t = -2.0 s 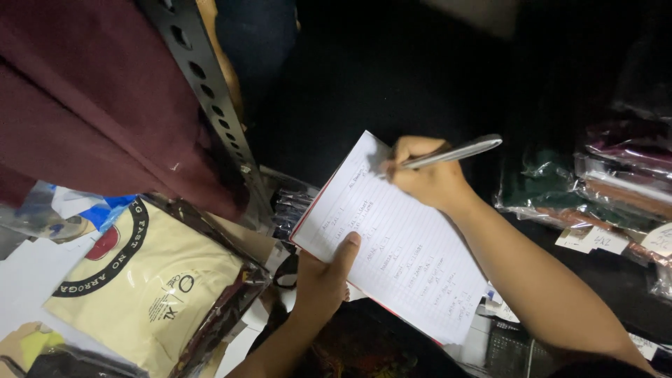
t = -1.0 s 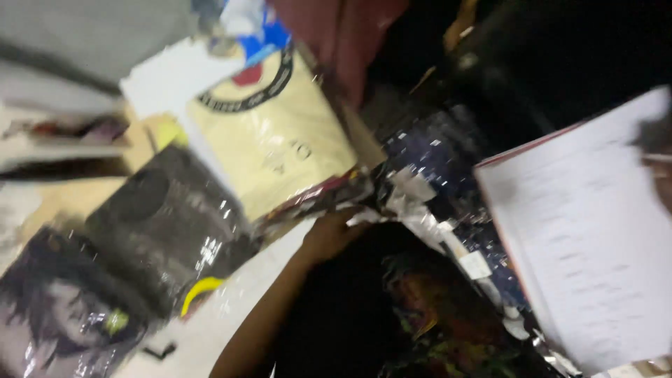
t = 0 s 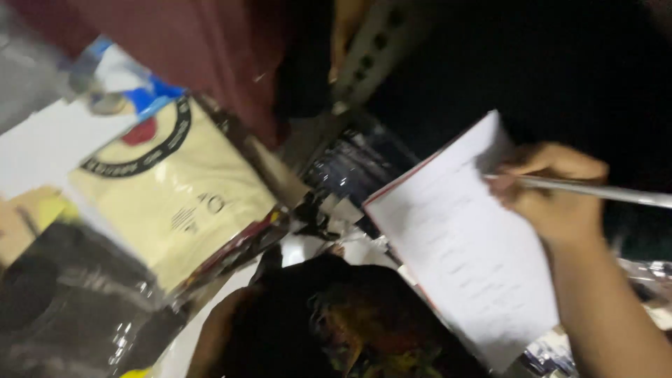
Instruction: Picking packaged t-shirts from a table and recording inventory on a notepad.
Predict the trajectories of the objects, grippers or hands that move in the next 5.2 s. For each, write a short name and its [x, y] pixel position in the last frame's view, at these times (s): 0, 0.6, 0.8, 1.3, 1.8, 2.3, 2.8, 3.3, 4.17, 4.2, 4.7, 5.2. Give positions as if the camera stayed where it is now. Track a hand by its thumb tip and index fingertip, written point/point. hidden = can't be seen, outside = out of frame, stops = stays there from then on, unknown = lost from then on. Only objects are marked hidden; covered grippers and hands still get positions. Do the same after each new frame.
lined notepad with red cover: [470, 239] [480, 241] [478, 239] [473, 239] [471, 239] [473, 235] [474, 236] [473, 237] [472, 235] [472, 235] [483, 242] [482, 213]
silver pen: [583, 189] [584, 178] [581, 179] [574, 188] [575, 184] [576, 179] [578, 182] [578, 179] [621, 162] [624, 155] [618, 157] [630, 167]
left hand: [248, 290]/[262, 285] [442, 241]/[432, 262] [438, 236]/[430, 275] [436, 239]/[429, 256] [435, 238]/[432, 243] [437, 236]/[431, 243] [436, 235]/[432, 245] [435, 236]/[435, 240] [432, 235]/[429, 232] [433, 235]/[428, 230] [462, 263]/[448, 285] [459, 202]/[436, 210]
right hand: [499, 181]/[515, 175] [495, 161]/[517, 185] [495, 163]/[517, 187] [486, 169]/[514, 191] [489, 166]/[517, 188] [490, 162]/[515, 182] [489, 164]/[513, 182] [492, 162]/[518, 185] [525, 148]/[535, 164] [532, 142]/[549, 159] [529, 139]/[559, 165] [558, 139]/[557, 151]

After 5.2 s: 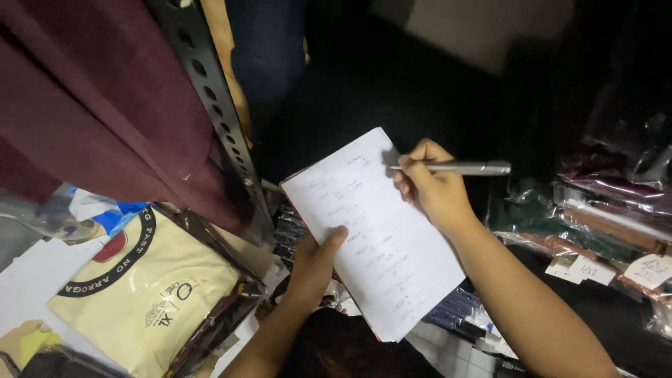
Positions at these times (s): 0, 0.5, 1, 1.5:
left hand: [347, 227]/[346, 239] [388, 297]/[390, 308] [385, 305]/[390, 346] [389, 364]/[391, 357]

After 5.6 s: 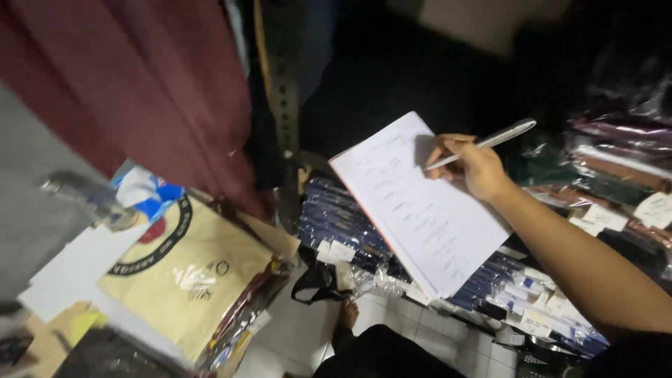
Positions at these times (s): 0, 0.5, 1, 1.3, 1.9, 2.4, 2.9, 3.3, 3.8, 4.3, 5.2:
lined notepad with red cover: [418, 203] [418, 208] [419, 220] [412, 216] [410, 213] [410, 216] stops
silver pen: [481, 145] [461, 141] [462, 141] [451, 141] [442, 142] [442, 144] [458, 139] [462, 156] [444, 152] stops
right hand: [444, 142]/[427, 161] [427, 131]/[415, 151] [410, 152]/[412, 154] [399, 152]/[413, 158] [394, 156]/[409, 163] [393, 157]/[410, 163] [404, 152]/[421, 160] [401, 162]/[413, 169] [392, 165]/[410, 171] stops

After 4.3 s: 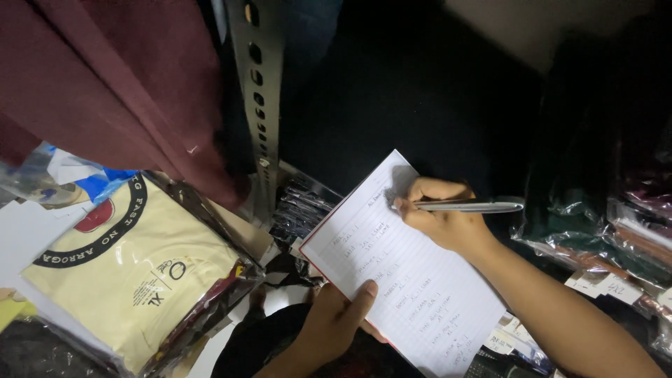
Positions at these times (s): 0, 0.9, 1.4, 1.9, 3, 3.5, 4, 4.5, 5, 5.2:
lined notepad with red cover: [403, 265] [400, 264] [401, 264] [399, 265] [407, 225] [409, 274] hidden hidden hidden hidden
silver pen: [460, 206] [462, 204] [464, 204] [463, 207] [441, 225] [335, 338] outside outside outside outside
left hand: [373, 286]/[366, 328] [371, 287]/[368, 293] [371, 285]/[373, 267] [371, 284]/[379, 278] [366, 233]/[330, 196] outside outside outside outside outside
right hand: [394, 207]/[415, 219] [396, 201]/[418, 214] [397, 201]/[420, 215] [397, 203]/[422, 216] [397, 217]/[395, 200] unknown

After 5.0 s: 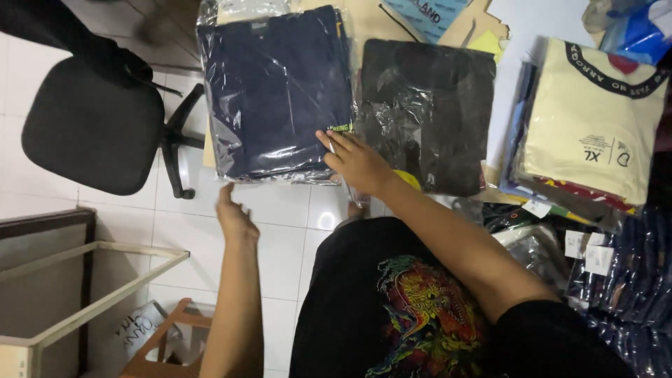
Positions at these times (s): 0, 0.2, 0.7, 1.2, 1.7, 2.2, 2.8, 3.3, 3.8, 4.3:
silver pen: [346, 181] [339, 172] [359, 111] [372, 142] [360, 149] [311, 146] [326, 131] [314, 162] [335, 149] [368, 118]
bagged navy t-shirt with green logo: [278, 92] [274, 93] [261, 69] [275, 91] [272, 93] [256, 68] [268, 67] [271, 103] [270, 90] [279, 74]
bagged dark t-shirt with white block lettering: hidden hidden [254, 163] [254, 163] [268, 172] [248, 137] [265, 127] [270, 186] [268, 166] [264, 156]
bagged gray t-shirt with size sticker: hidden hidden hidden hidden hidden [268, 165] [268, 165] [271, 194] [272, 180] [266, 185]
left hand: [234, 180]/[226, 191] [216, 170]/[212, 176] [215, 159]/[219, 168] [217, 152]/[232, 147] [210, 141]/[225, 137] [214, 105]/[195, 103] [224, 177]/[225, 186] [256, 185]/[260, 181] [261, 166]/[262, 159] [234, 158]/[262, 150]
right hand: [328, 176]/[333, 158] [326, 163]/[328, 152] [330, 106]/[344, 105] [344, 140]/[359, 133] [325, 151]/[338, 119] [317, 153]/[314, 125] [328, 137]/[331, 109] [325, 167]/[312, 147] [314, 163]/[329, 136] [349, 107]/[359, 117]

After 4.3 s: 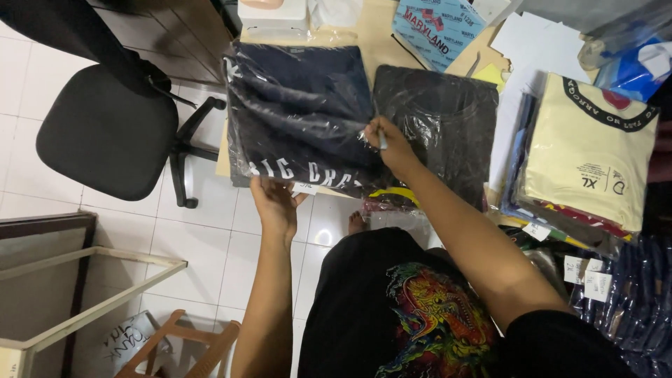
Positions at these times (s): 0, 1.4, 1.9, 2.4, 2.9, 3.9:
silver pen: [381, 136] [374, 155] [356, 192] [408, 123] [389, 118] [369, 134]
bagged navy t-shirt with green logo: [302, 92] [316, 94] [319, 118] [340, 71] [327, 59] [323, 68]
bagged dark t-shirt with white block lettering: [304, 164] [307, 195] [310, 196] [317, 199] [317, 195] [309, 105]
bagged gray t-shirt with size sticker: [307, 189] hidden hidden hidden hidden [299, 135]
left hand: [256, 168]/[282, 161] [236, 193]/[262, 175] [235, 190]/[263, 171] [234, 189]/[262, 174] [235, 201]/[265, 178] [251, 137]/[265, 139]
right hand: [364, 126]/[373, 135] [351, 145]/[365, 144] [343, 180]/[348, 176] [400, 96]/[409, 113] [385, 90]/[387, 102] [352, 130]/[363, 116]

